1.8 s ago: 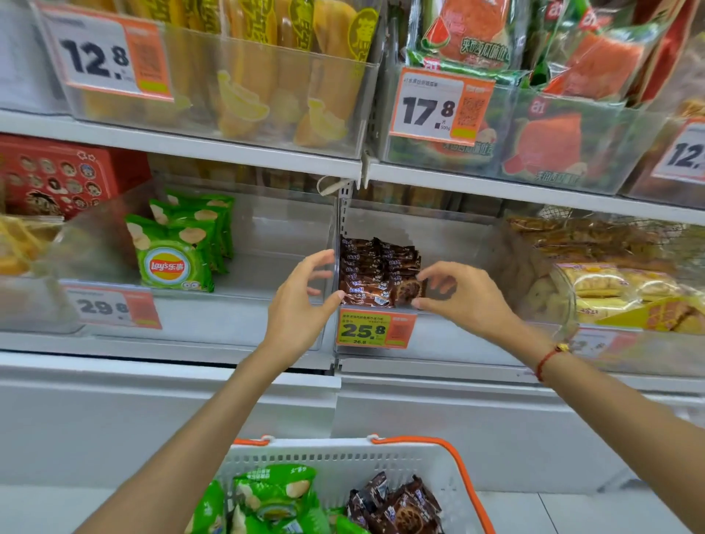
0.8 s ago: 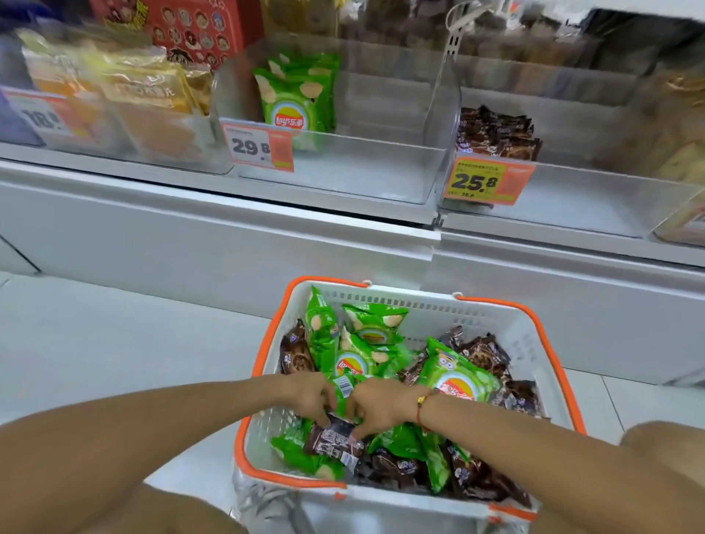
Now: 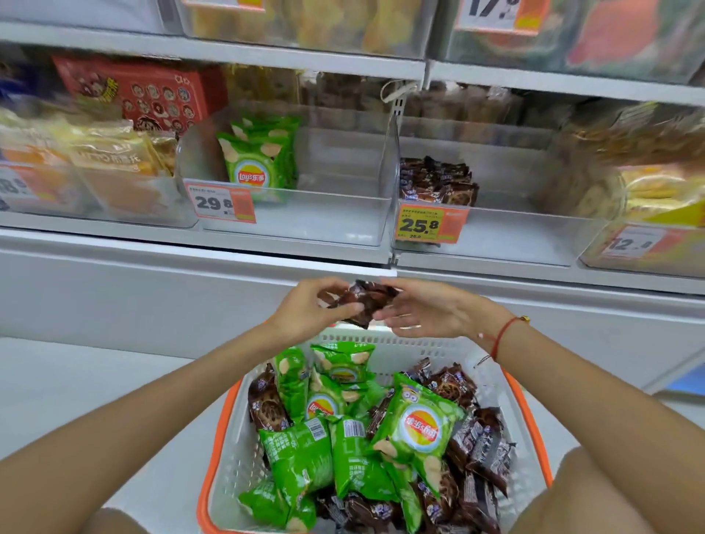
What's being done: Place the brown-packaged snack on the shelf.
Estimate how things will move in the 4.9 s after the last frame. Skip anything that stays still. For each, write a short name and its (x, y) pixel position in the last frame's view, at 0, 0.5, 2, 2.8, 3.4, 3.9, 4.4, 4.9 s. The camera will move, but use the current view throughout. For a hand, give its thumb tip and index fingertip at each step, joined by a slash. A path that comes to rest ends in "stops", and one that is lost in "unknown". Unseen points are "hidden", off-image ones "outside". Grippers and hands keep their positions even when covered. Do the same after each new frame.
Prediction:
brown cookie packet: (361, 301) (384, 289) (462, 202) stops
brown cookie packet: (268, 401) (268, 401) (268, 401) (268, 401) (268, 401) (272, 411) (278, 386) (351, 282)
green Lay's chip bag: (291, 380) (291, 380) (291, 380) (291, 380) (295, 374) (308, 381) (346, 403) (345, 392)
left hand: (362, 308)/(358, 296) (378, 282)/(379, 277) (400, 186)/(399, 158) (394, 180)/(395, 152) (267, 373)/(286, 364) (255, 394)/(265, 392) (270, 359)/(276, 361) (344, 259)/(354, 249)
right hand: (373, 282)/(375, 305) (384, 280)/(385, 273) (457, 199)/(457, 184) (465, 200)/(464, 186) (311, 380)/(301, 365) (323, 377)/(309, 360) (341, 401)/(332, 380) (347, 285)/(349, 277)

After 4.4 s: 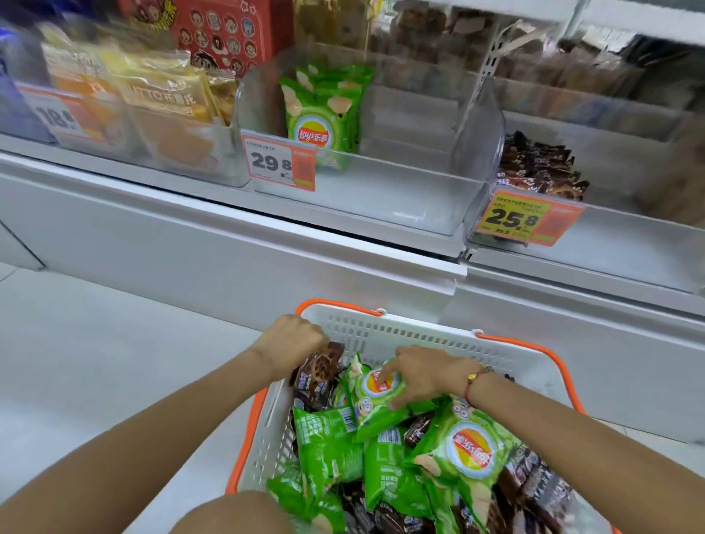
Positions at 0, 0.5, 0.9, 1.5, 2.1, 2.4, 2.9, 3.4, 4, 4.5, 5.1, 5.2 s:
brown cookie packet: (317, 375) (428, 282) (523, 214) (605, 189) (560, 197) (557, 201) (556, 198) (567, 195) stops
brown cookie packet: hidden (321, 343) (321, 343) (321, 343) (321, 343) (321, 343) (321, 343) (321, 343) (321, 343) (328, 347) (375, 313) (393, 305)
left hand: (312, 344)/(317, 347) (423, 253)/(438, 242) (501, 204)/(502, 186) (514, 191)/(502, 127) (506, 191)/(508, 125) (506, 193)/(507, 125) (506, 191)/(505, 124) (437, 235)/(443, 221) (309, 357)/(324, 327) (312, 341)/(321, 332) (358, 301)/(352, 306) (381, 279)/(379, 286)
right hand: (385, 404)/(375, 378) (421, 283)/(423, 273) (515, 222)/(526, 198) (594, 194)/(600, 174) (554, 196)/(555, 176) (555, 200)/(557, 180) (553, 201)/(545, 179) (501, 262)/(491, 254) (347, 361)/(332, 339) (315, 351)/(316, 346) (363, 344)/(367, 313) (386, 325)/(393, 291)

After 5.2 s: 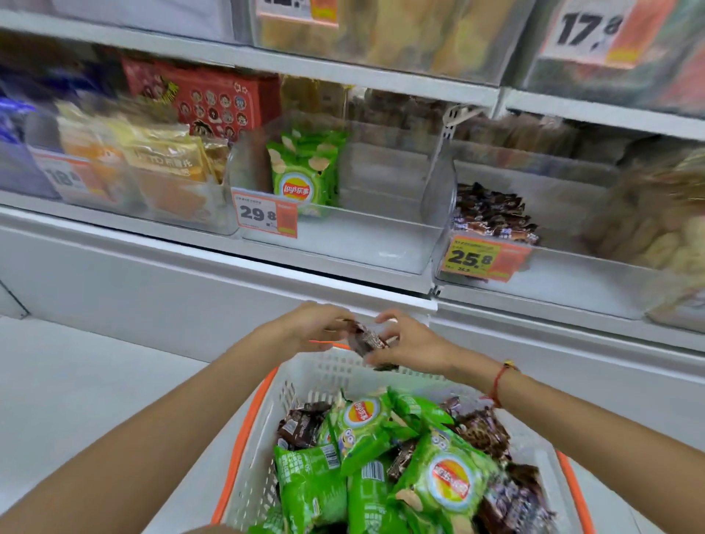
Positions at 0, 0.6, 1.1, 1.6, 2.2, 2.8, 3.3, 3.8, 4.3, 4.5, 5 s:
brown cookie packet: (369, 339) (428, 289) (425, 265) (516, 195) (515, 238) (521, 238) (524, 245) stops
brown cookie packet: hidden hidden hidden hidden hidden hidden hidden (495, 466) (488, 423) (488, 373) (461, 322)
green Lay's chip bag: (445, 478) (445, 478) (445, 478) (445, 478) (445, 478) (445, 478) (445, 478) (361, 470) (359, 452) stops
left hand: (357, 315)/(356, 321) (406, 276)/(406, 280) (422, 270)/(423, 268) (480, 214)/(468, 182) (471, 238)/(455, 191) (472, 242)/(457, 181) (487, 385)/(483, 371) (380, 478)/(399, 459) (427, 423)/(436, 406) (447, 386)/(456, 353) (458, 324)/(452, 318)
right hand: (363, 358)/(369, 326) (437, 297)/(442, 278) (486, 280)/(457, 267) (527, 208)/(529, 190) (518, 248)/(520, 235) (525, 246)/(523, 232) (504, 411)/(497, 403) (488, 494)/(474, 447) (491, 423)/(488, 399) (488, 357)/(486, 344) (506, 292)/(478, 320)

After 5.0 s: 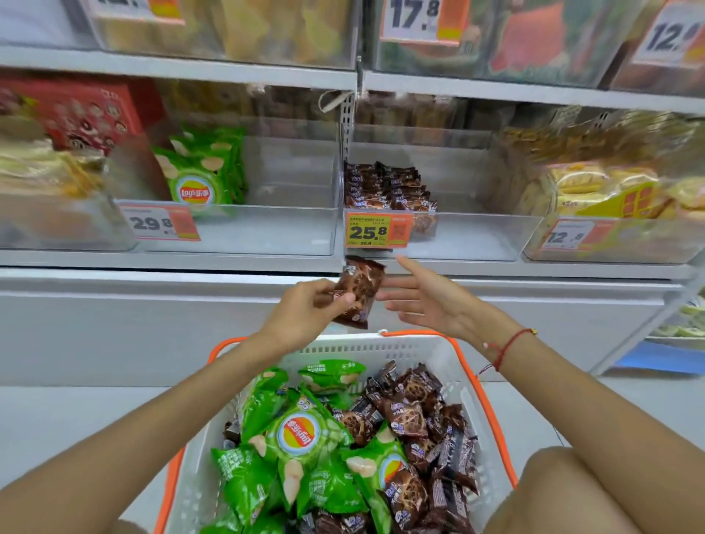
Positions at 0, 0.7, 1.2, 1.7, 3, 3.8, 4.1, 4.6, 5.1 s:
brown cookie packet: (358, 291) (378, 271) (418, 193) (411, 211) (427, 220) (427, 220) (427, 220) (427, 220) hidden
brown cookie packet: (403, 416) (403, 416) hidden hidden (409, 413) (424, 317) (444, 192) (417, 199) (423, 209)
left hand: (353, 293)/(352, 289) (375, 264)/(361, 244) (371, 218)/(345, 165) (365, 214)/(343, 169) (395, 422)/(401, 396) (413, 321)/(415, 310) (430, 201)/(434, 191) (400, 197)/(405, 191) (414, 219)/(413, 213)
right hand: (391, 256)/(374, 286) (377, 277)/(377, 246) (426, 194)/(427, 180) (410, 217)/(410, 210) (417, 419)/(408, 386) (434, 315)/(423, 304) (454, 202)/(443, 187) (437, 216)/(442, 229) (427, 202)/(429, 214)

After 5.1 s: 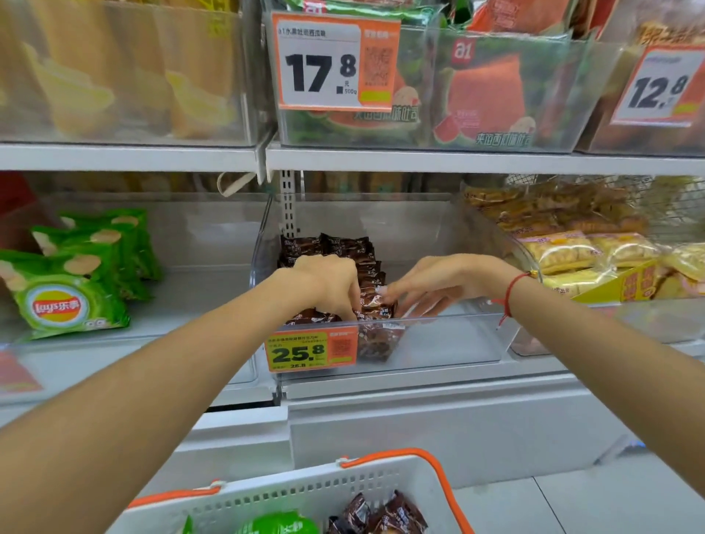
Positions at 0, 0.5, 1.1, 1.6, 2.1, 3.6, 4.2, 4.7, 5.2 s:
brown cookie packet: outside outside outside outside outside (358, 250) (373, 311) stops
left hand: (365, 320)/(364, 309) (354, 316)/(351, 310) (392, 370)/(401, 362) outside outside (358, 261)/(347, 231) (366, 305)/(370, 302) (368, 317)/(370, 318) (368, 320)/(367, 306)
right hand: (379, 295)/(385, 305) (384, 310)/(382, 301) (405, 361)/(408, 361) outside outside (372, 274)/(371, 249) (371, 304)/(362, 308) (396, 309)/(407, 325) (380, 310)/(377, 304)

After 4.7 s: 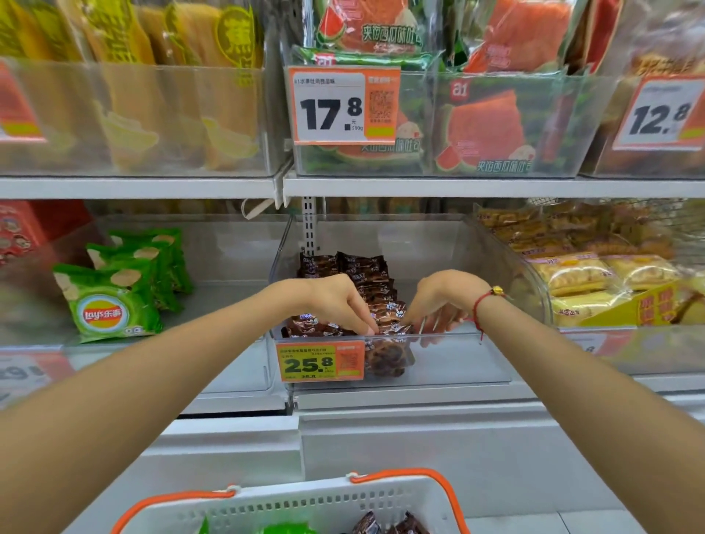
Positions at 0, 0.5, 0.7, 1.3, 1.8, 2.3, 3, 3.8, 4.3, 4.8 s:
brown cookie packet: hidden hidden hidden hidden hidden hidden outside outside (366, 401) (396, 298)
left hand: (375, 333)/(378, 334) (376, 336)/(375, 322) (361, 335)/(369, 326) (356, 333)/(365, 330) (351, 328)/(364, 305) (353, 348)/(368, 331) outside outside (348, 390)/(353, 377) (275, 288)/(262, 269)
right hand: (404, 326)/(415, 342) (388, 326)/(385, 320) (392, 334)/(379, 328) (393, 336)/(375, 323) (388, 342)/(390, 307) (388, 352)/(382, 341) outside outside (365, 415)/(360, 380) (401, 301)/(398, 282)

